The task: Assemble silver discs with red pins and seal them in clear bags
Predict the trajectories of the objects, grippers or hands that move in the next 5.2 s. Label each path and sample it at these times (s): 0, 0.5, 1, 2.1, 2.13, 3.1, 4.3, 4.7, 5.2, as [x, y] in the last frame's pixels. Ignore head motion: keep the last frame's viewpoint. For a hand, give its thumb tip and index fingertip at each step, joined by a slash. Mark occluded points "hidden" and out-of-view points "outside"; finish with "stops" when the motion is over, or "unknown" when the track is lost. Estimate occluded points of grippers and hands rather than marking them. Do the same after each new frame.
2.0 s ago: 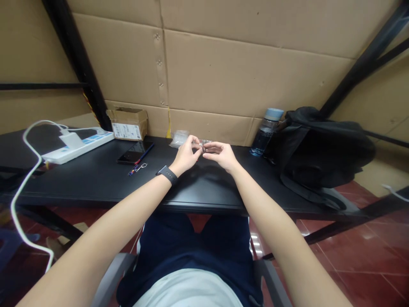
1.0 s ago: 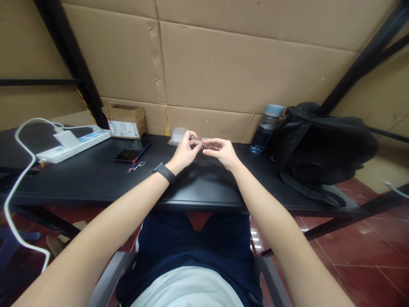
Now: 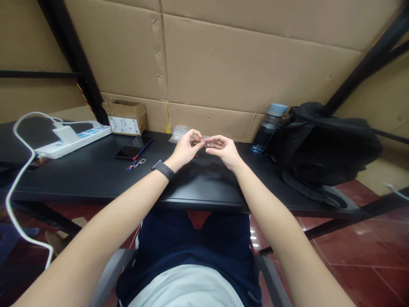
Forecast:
left hand: [206, 143]/[201, 140] [206, 142]/[208, 140] [208, 140]/[208, 141] [209, 142]/[208, 143] [208, 142]/[208, 143] [206, 146]/[206, 146] [204, 145]/[203, 145] [204, 147]/[201, 148] [203, 148]/[202, 149]
right hand: [207, 152]/[209, 141] [211, 147]/[212, 136] [213, 145]/[213, 134] [210, 150]/[210, 139] [210, 149]/[209, 140] [206, 149]/[210, 148] [207, 145]/[208, 147] [206, 146]/[203, 148] [206, 149]/[201, 149]

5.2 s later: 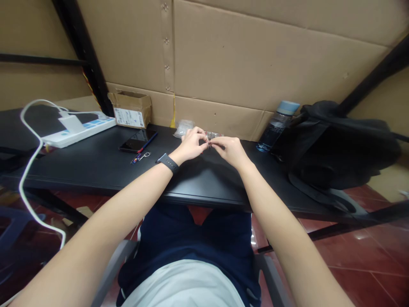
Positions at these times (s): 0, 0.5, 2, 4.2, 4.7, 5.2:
silver disc: [209, 142] [209, 144] [207, 139] [217, 161] stops
red pin: hidden hidden [213, 140] [220, 160] stops
left hand: [209, 144]/[207, 145] [209, 146]/[206, 146] [210, 151]/[213, 135] unknown
right hand: [212, 145]/[208, 145] [214, 146]/[210, 148] [215, 142]/[216, 144] [223, 153]/[224, 153] [225, 152]/[226, 152] [219, 163]/[219, 159]

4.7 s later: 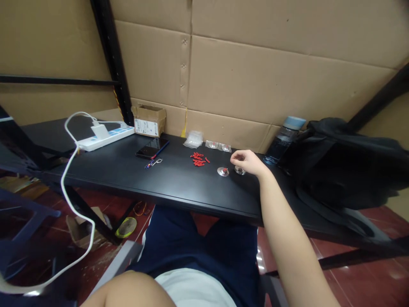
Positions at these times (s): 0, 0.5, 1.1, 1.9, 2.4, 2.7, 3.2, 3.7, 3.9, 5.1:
silver disc: [240, 170] hidden hidden hidden [239, 169] [240, 170] [239, 169] [238, 163] [234, 156] [223, 151]
right hand: [231, 163]/[232, 164] [225, 173]/[225, 170] [225, 171]/[223, 166] [224, 166]/[223, 163] [237, 174]/[235, 164] [241, 175]/[237, 165] [241, 176]/[238, 165] [238, 171]/[237, 161] [234, 163]/[233, 153] [221, 158]/[225, 147]

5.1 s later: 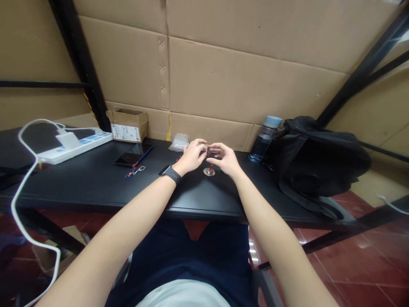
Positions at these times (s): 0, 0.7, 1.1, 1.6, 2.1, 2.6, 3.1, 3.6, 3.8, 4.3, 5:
silver disc: [209, 171] [209, 171] [209, 171] [209, 171] [209, 171] [209, 171] [209, 173] [209, 173] [210, 173] [210, 155] [208, 153]
silver disc: [208, 152] [209, 151] [208, 155] [208, 159] [204, 162] [202, 169] [199, 176] [199, 176] [199, 175] [203, 153] [205, 152]
red pin: [212, 167] [212, 167] [212, 167] [212, 167] [212, 167] [212, 167] [212, 168] [212, 169] [212, 169] [213, 154] hidden
red pin: hidden [208, 153] [210, 157] [209, 161] [208, 162] [206, 168] [200, 172] [199, 170] [200, 170] [199, 151] hidden
left hand: [206, 153]/[208, 154] [207, 152]/[207, 152] [208, 150]/[208, 151] [208, 162]/[207, 160] [197, 152]/[196, 146] [185, 158]/[181, 156] [197, 156]/[200, 154] [202, 173]/[199, 171] [200, 173]/[200, 173] [200, 150]/[199, 153] [204, 150]/[204, 151]
right hand: [207, 159]/[210, 148] [210, 154]/[209, 154] [209, 157]/[209, 158] [210, 159]/[209, 160] [211, 161]/[210, 162] [208, 165]/[207, 166] [209, 174]/[206, 171] [212, 171]/[209, 172] [213, 172]/[210, 172] [212, 156]/[212, 160] [211, 151]/[211, 147]

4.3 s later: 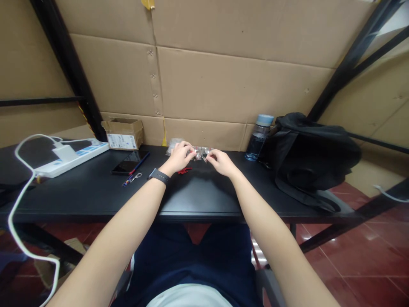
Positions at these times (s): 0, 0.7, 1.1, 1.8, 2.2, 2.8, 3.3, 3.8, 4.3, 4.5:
silver disc: [205, 157] [203, 156] [205, 156] [214, 158] [214, 161] [211, 168] [208, 167] [208, 167] [204, 165] hidden
left hand: [196, 153]/[195, 155] [200, 153]/[199, 154] [196, 148]/[196, 148] [203, 168]/[208, 162] [203, 173]/[205, 174] [201, 176]/[199, 177] stops
right hand: [208, 158]/[208, 161] [206, 153]/[205, 150] [207, 155]/[204, 150] [213, 164]/[207, 151] [214, 167]/[208, 156] [208, 180]/[205, 169] [204, 178]/[202, 169] [203, 176]/[200, 168] [203, 170]/[200, 165] [205, 168]/[203, 163]

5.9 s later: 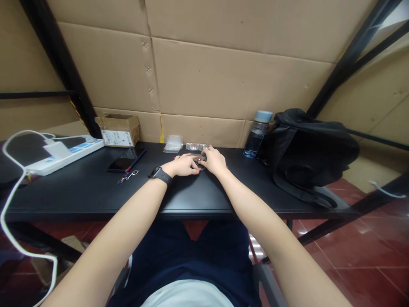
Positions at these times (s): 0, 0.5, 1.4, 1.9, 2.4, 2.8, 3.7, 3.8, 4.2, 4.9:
left hand: [199, 173]/[201, 173] [198, 171]/[198, 173] [193, 158]/[192, 159] [196, 159]/[196, 157] [198, 166]/[202, 160] [199, 167]/[201, 161] [197, 164]/[201, 162] [197, 163]/[201, 162] [196, 156]/[195, 162] [192, 159]/[192, 157]
right hand: [200, 162]/[203, 155] [200, 157]/[204, 152] [208, 155]/[208, 157] [208, 157]/[210, 162] [211, 159]/[206, 156] [204, 167]/[202, 160] [209, 162]/[206, 161] [209, 164]/[206, 161] [206, 159]/[204, 163] [212, 157]/[212, 160]

